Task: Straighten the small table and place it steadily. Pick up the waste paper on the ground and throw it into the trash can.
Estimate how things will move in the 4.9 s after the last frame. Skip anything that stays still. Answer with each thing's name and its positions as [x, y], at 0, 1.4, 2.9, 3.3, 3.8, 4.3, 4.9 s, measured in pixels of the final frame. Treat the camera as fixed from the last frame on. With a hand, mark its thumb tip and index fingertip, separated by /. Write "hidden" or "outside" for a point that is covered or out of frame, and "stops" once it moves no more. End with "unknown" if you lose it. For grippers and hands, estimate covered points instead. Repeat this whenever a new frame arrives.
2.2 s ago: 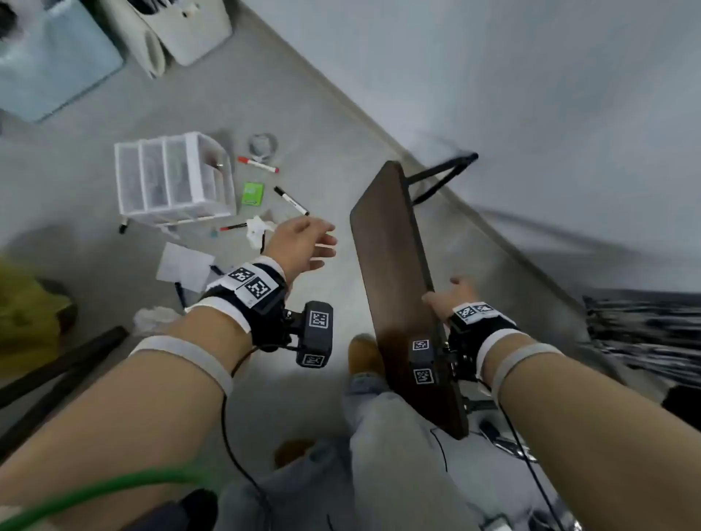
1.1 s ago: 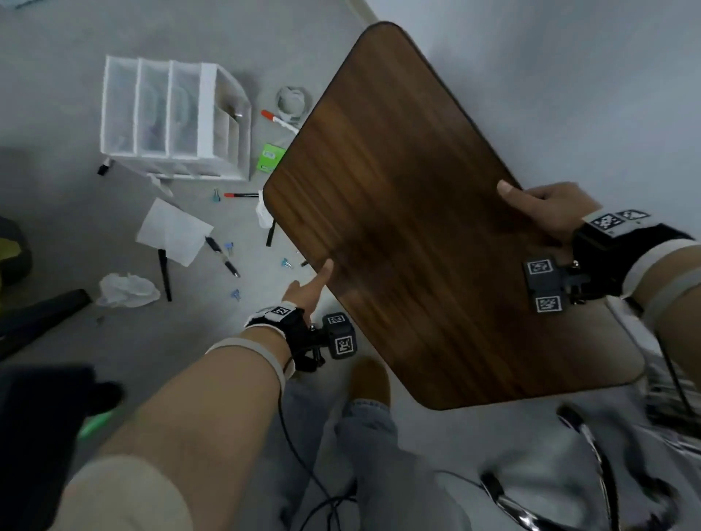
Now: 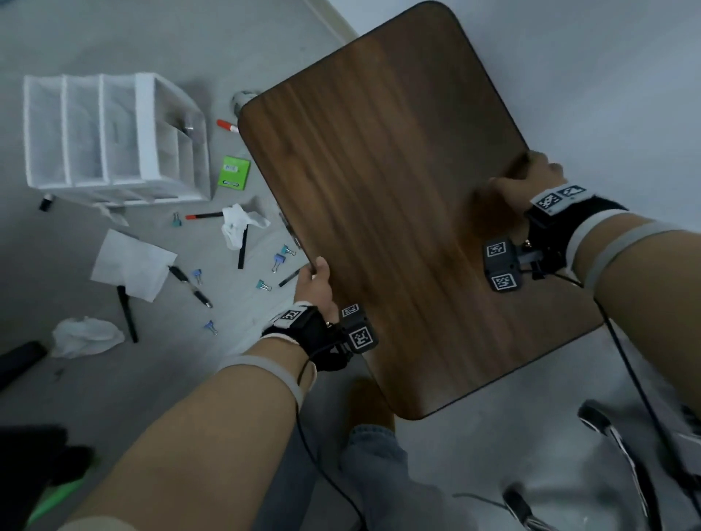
small brown wooden table: [405, 214] [272, 95] stops
flat white paper sheet: [133, 265] [133, 265] [138, 264] [87, 270] [66, 229] outside outside
crumpled white tissue: [241, 223] [241, 223] [141, 236] [145, 242] hidden hidden hidden
left hand: [317, 254]/[317, 267] [124, 326]/[132, 315] [124, 273]/[124, 254] [81, 272]/[71, 270] [61, 227]/[58, 209] outside outside
right hand: [489, 180]/[527, 158] [264, 268]/[268, 238] [116, 230]/[83, 222] [118, 235]/[103, 214] [48, 207]/[35, 199] outside outside

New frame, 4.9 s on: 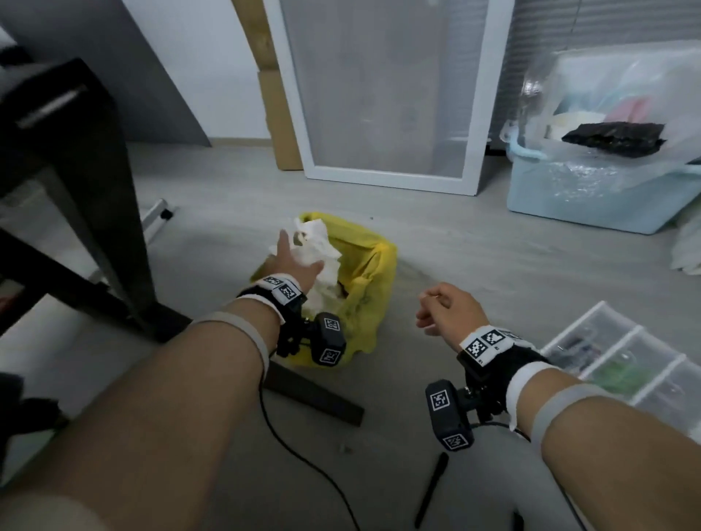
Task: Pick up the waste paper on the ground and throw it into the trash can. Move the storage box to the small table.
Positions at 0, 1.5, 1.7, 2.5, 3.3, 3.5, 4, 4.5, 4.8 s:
white plastic drawer storage box: [624, 372] [638, 385] [674, 370] hidden hidden hidden hidden hidden hidden
left hand: [321, 261]/[284, 234] [534, 383]/[528, 375] [571, 388]/[554, 370] outside outside outside outside outside outside/[576, 523]
right hand: [425, 296]/[421, 298] outside outside unknown

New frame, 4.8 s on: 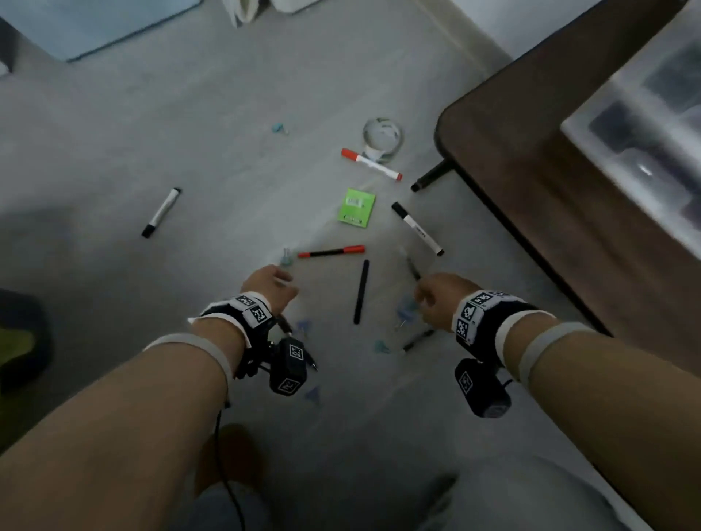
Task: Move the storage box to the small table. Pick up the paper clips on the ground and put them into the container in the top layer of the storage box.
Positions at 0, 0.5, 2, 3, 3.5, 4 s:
blue binder clips: [404, 314] [403, 314] [379, 342] [267, 351] [250, 351] [247, 353]
teal binder clip: hidden [127, 438] [127, 438] [137, 431] [142, 428] [143, 429]
left hand: [297, 289]/[291, 281] [307, 336]/[301, 316] [298, 385]/[294, 378] [135, 417]/[104, 444] [131, 426]/[120, 448] [144, 432]/[126, 438]
right hand: [418, 311]/[420, 299] [397, 328]/[401, 304] [372, 347]/[370, 335] [254, 347]/[257, 347] [234, 350]/[240, 349] [231, 352]/[236, 351]

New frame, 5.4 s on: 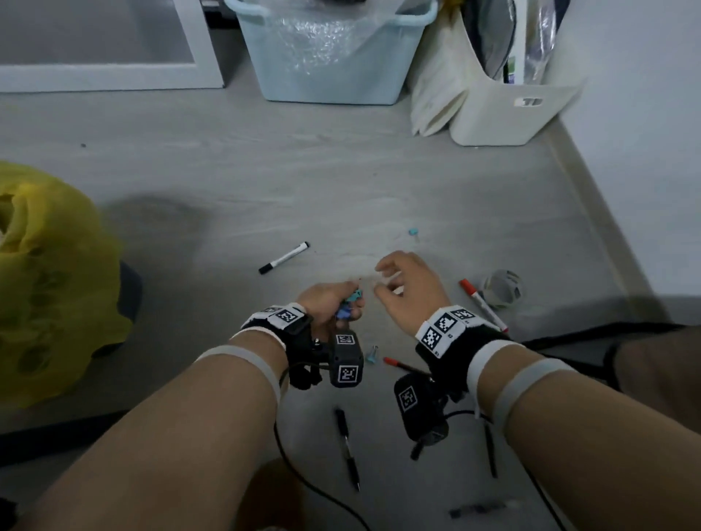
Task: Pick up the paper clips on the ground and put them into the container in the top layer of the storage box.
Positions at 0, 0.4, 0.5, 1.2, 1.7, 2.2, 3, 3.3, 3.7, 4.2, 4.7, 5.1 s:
blue binder clips: [348, 304] [337, 290] [336, 287] [352, 332] [371, 342] [374, 333] [528, 327] outside outside [657, 370] outside outside
teal binder clip: [413, 233] [413, 233] [412, 240] [407, 286] [403, 312] [403, 324] hidden hidden hidden hidden hidden hidden
left hand: [357, 281]/[358, 299] [339, 274]/[339, 282] [335, 271]/[336, 274] [355, 323]/[363, 322] [378, 353]/[372, 343] [380, 339]/[369, 344] [529, 293]/[546, 324] outside outside [690, 325]/[698, 363] outside outside
right hand: [375, 285]/[376, 273] [406, 267]/[410, 239] [402, 267]/[406, 235] [419, 315]/[412, 297] [406, 316]/[409, 302] [402, 330]/[409, 324] [521, 342]/[531, 324] outside outside outside outside outside

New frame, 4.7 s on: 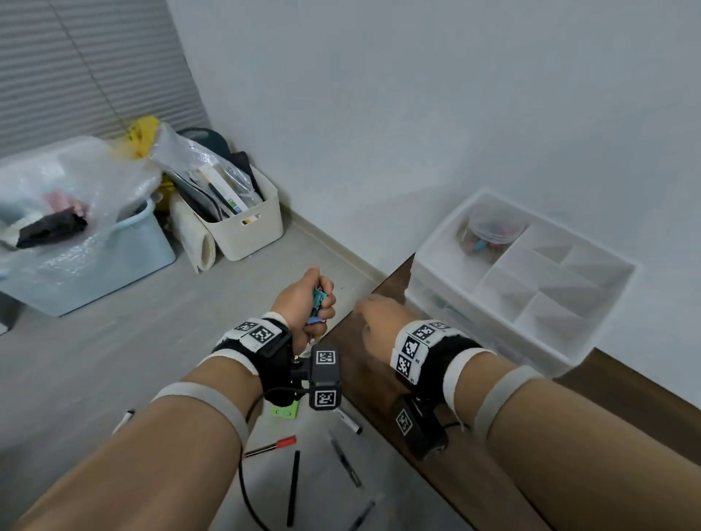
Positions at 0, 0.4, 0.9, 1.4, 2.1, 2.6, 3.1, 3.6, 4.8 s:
clear round clip container: [490, 232] [477, 222] [460, 207] [325, 290] [312, 361] [320, 359] [318, 358] [313, 360] [303, 350]
clear round container lid: [495, 222] [482, 212] [463, 198] [322, 276] [336, 347] [340, 371] [340, 371] [340, 371] [345, 364]
blue binder clips: [318, 303] [382, 251] [382, 278] [306, 326] [297, 388] [302, 396] [270, 355] [286, 333] hidden
left hand: [317, 267]/[327, 291] [393, 199]/[388, 237] [385, 247]/[407, 260] [296, 261]/[337, 301] [296, 336]/[329, 366] [287, 339]/[340, 365] [276, 322]/[279, 322] [303, 328]/[301, 317] [286, 333]/[319, 340]
right hand: [369, 329]/[358, 319] [477, 239]/[487, 218] [448, 222]/[479, 178] [313, 296]/[330, 259] [341, 363]/[345, 324] [331, 370]/[338, 326] [307, 380]/[322, 340] [298, 386]/[311, 346] [339, 368]/[341, 325]

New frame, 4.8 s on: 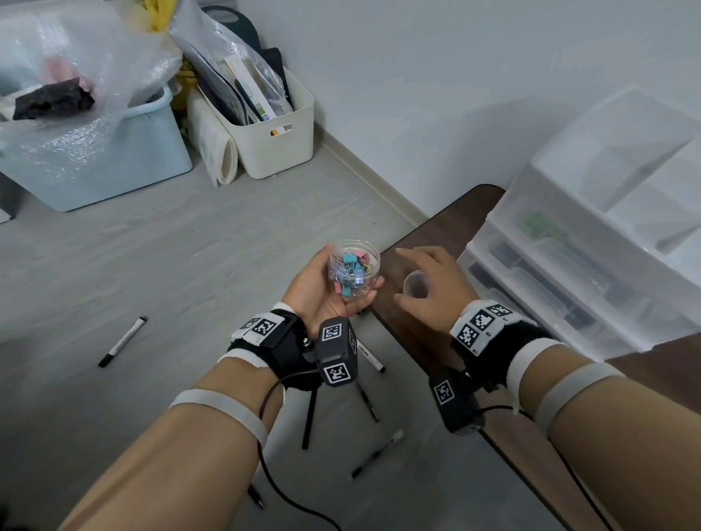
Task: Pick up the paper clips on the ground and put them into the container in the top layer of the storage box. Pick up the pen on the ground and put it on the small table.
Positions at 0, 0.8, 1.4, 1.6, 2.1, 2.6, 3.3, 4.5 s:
clear round clip container: [354, 268] [395, 219] [477, 142] [493, 144] [515, 129] outside outside hidden
clear round container lid: [417, 286] [414, 189] [529, 89] [571, 73] [580, 75] outside hidden hidden
thin red and black pen: [310, 373] [310, 373] [310, 373] [310, 373] [310, 373] [310, 373] [310, 373] [267, 375]
left hand: [334, 245]/[370, 262] [358, 200]/[396, 213] [431, 118]/[463, 146] [458, 125]/[460, 147] [455, 100]/[503, 123] [575, 142]/[553, 144] [483, 191]/[478, 198] [151, 450]/[142, 453]
right hand: [393, 295]/[399, 248] [386, 225]/[409, 207] [448, 162]/[465, 128] [457, 120]/[519, 149] [488, 164]/[481, 97] [673, 90]/outside [525, 111]/[508, 101] [280, 401]/[282, 378]

